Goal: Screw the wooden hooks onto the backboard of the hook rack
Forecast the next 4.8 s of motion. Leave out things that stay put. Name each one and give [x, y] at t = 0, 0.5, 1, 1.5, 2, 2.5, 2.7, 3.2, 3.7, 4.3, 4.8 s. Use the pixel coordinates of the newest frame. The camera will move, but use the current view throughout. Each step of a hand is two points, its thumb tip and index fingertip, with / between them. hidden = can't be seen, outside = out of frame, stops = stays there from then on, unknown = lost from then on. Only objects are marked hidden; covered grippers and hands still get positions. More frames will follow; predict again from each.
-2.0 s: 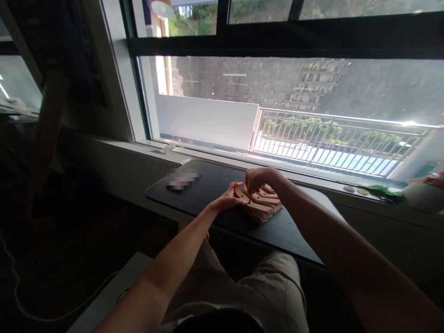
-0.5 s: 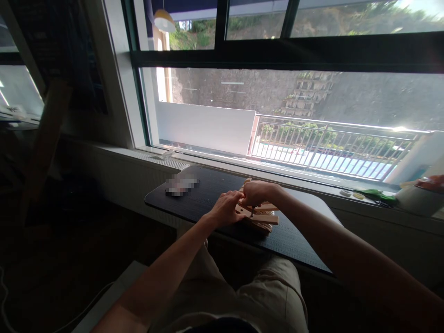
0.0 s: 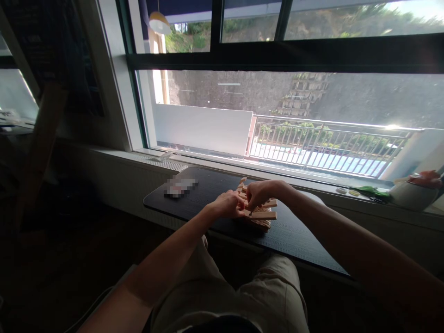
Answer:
right hand: [253, 210]/[253, 208] [253, 209]/[255, 206] [249, 201]/[248, 203] [255, 206]/[252, 205] [255, 201]/[256, 199] [253, 200]/[258, 198] [255, 201]/[258, 199] [252, 199]/[258, 198] [252, 199]/[260, 199] stops

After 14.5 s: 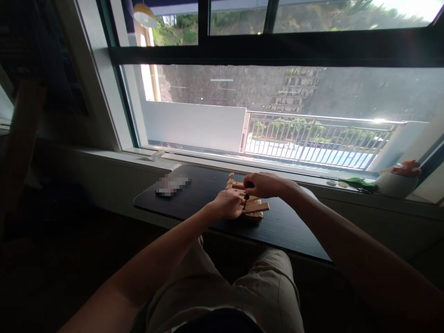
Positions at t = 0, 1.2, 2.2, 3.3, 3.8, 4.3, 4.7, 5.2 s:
black-handled screwdriver: [247, 196] [268, 214] [286, 221] [262, 219] [261, 219] [261, 220] [273, 228] [269, 214]
left hand: [244, 208]/[241, 208] [233, 216]/[233, 202] [230, 208]/[228, 195] [233, 209]/[230, 198] [233, 210]/[229, 202] [234, 210]/[229, 202] [228, 209]/[226, 202] [265, 232]/[269, 214]
right hand: [247, 192]/[247, 190] [267, 204]/[263, 204] [296, 225]/[288, 222] [256, 210]/[253, 212] [256, 209]/[254, 213] [255, 210]/[254, 213] [263, 213]/[261, 210] [261, 198]/[263, 209]

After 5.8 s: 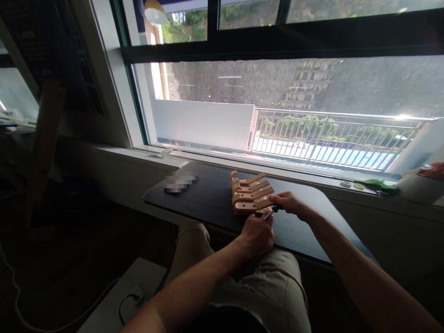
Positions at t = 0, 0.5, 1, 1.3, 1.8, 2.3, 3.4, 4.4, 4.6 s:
wooden hook rack: [251, 195] [255, 196] [256, 198] [256, 199] [256, 210] [256, 211] [255, 210] [251, 208] [251, 208]
black-handled screwdriver: [273, 210] [287, 186] [251, 182] [249, 186] [245, 195] [245, 195] [245, 193] [254, 200] [255, 202]
left hand: [273, 231]/[275, 214] [255, 233]/[264, 222] [231, 191]/[230, 181] [236, 187]/[238, 184] [233, 192]/[237, 190] [236, 194]/[237, 195] [236, 194]/[236, 197] [237, 183]/[235, 195] [239, 185]/[237, 195]
right hand: [267, 196]/[271, 205] [285, 181]/[285, 189] [247, 177]/[251, 180] [244, 182]/[248, 185] [241, 191]/[247, 194] [241, 191]/[244, 190] [241, 184]/[247, 188] [251, 196]/[252, 197] [252, 196]/[252, 197]

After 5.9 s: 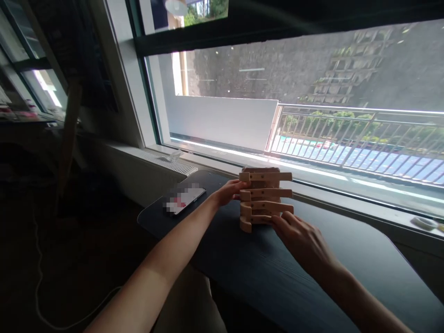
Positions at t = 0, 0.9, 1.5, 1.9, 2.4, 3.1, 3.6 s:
wooden hook rack: [262, 197] [251, 184] stops
black-handled screwdriver: [272, 220] [264, 207] [264, 208] [270, 210] stops
right hand: [279, 226]/[272, 224] [272, 213]/[264, 208] [270, 216]/[263, 209] [269, 210]/[267, 206] [269, 210]/[266, 210] stops

